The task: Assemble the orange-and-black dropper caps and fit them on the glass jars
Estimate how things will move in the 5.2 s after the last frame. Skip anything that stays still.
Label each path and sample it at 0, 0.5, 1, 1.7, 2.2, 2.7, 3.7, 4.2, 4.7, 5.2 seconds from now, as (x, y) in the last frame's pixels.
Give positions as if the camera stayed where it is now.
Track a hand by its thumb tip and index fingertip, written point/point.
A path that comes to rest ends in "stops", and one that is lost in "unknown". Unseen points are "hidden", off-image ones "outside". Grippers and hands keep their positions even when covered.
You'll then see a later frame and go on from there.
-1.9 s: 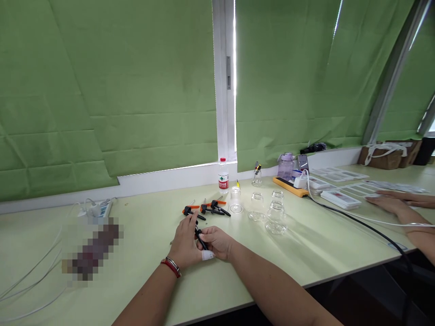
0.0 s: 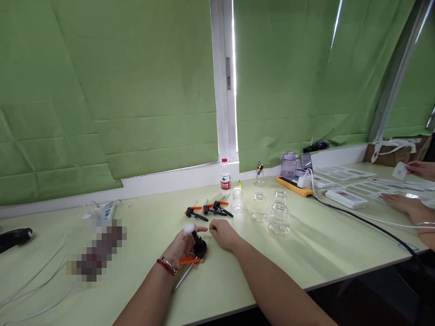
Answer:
left hand: (197, 224)/(208, 229) (198, 224)/(208, 233) (198, 224)/(205, 236) (198, 224)/(208, 233) (199, 223)/(208, 233) (199, 224)/(207, 235) (199, 223)/(208, 234) (199, 223)/(208, 234) (199, 224)/(207, 239) (199, 224)/(208, 238)
right hand: (213, 231)/(210, 232) (202, 228)/(200, 227) (201, 234)/(197, 234) (199, 236)/(195, 236) (199, 236)/(194, 235) (198, 236)/(195, 236) stops

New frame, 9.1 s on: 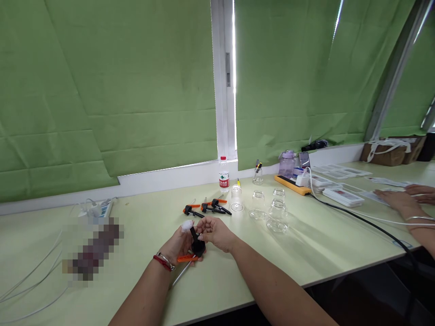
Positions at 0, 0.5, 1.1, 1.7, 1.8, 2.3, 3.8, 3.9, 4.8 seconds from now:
orange-and-black dropper cap: (198, 247) (197, 246) (196, 240) (195, 218) (197, 219) (190, 231) (191, 244) (191, 244) (186, 236)
clear glass jar: (277, 217) (277, 217) (277, 217) (277, 217) (277, 217) (277, 217) hidden hidden (226, 228)
left hand: (196, 220)/(206, 234) (192, 218)/(204, 233) (182, 215)/(200, 225) (197, 238)/(192, 208) (206, 246)/(194, 208) (196, 227)/(189, 217) (195, 255)/(197, 238) (195, 254)/(197, 237) (193, 244)/(190, 229)
right hand: (198, 240)/(198, 228) (198, 236)/(199, 227) (199, 230)/(200, 225) (203, 219)/(202, 236) (200, 224)/(204, 238) (204, 242)/(204, 245) unknown

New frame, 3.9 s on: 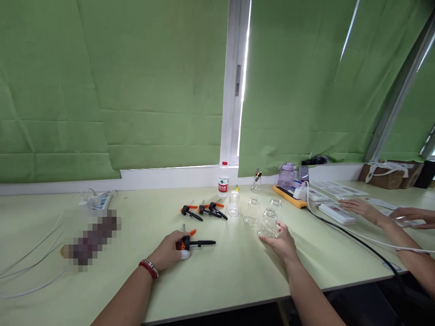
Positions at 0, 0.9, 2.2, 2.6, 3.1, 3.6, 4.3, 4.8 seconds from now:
orange-and-black dropper cap: (186, 243) (182, 235) (190, 236) (189, 238) stops
clear glass jar: hidden (222, 231) (213, 235) (213, 237) (212, 238) (210, 235) (211, 236) (211, 239)
left hand: (189, 253)/(193, 237) (188, 243)/(186, 228) (197, 245)/(196, 229) (199, 247)/(199, 234) (199, 250)/(200, 231) (197, 245)/(197, 229) (197, 248)/(199, 230) (198, 249)/(199, 232)

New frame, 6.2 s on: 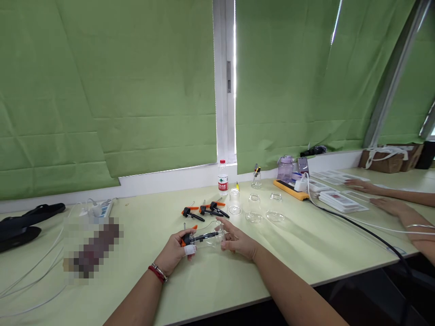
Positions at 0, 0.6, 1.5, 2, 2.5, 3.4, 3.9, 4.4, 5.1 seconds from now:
right hand: (221, 242)/(218, 218) (222, 232)/(217, 233) (223, 244)/(217, 223) (222, 232)/(216, 230) (221, 233)/(216, 231) (222, 238)/(217, 224) (222, 234)/(218, 234) (222, 243)/(217, 223) (222, 241)/(217, 224)

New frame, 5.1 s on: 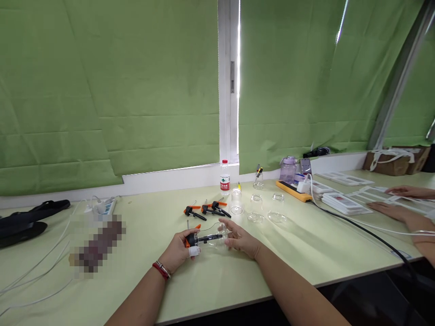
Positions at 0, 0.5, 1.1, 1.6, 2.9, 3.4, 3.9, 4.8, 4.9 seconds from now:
orange-and-black dropper cap: (191, 239) (192, 240) (192, 240) (192, 240) (207, 228) (180, 214) (161, 204) stops
clear glass jar: (213, 237) (214, 238) (214, 238) (214, 238) (206, 252) (180, 233) (163, 220) stops
orange-and-black dropper cap: (190, 211) (190, 211) (190, 211) (190, 211) (190, 211) (190, 211) (190, 211) (196, 224) (197, 227)
right hand: (225, 240)/(219, 223) (225, 228)/(220, 234) (224, 231)/(220, 234) (224, 240)/(219, 228) (214, 270)/(208, 242) (216, 263)/(209, 244) (217, 262)/(210, 250) (224, 238)/(220, 230) (226, 232)/(222, 224)

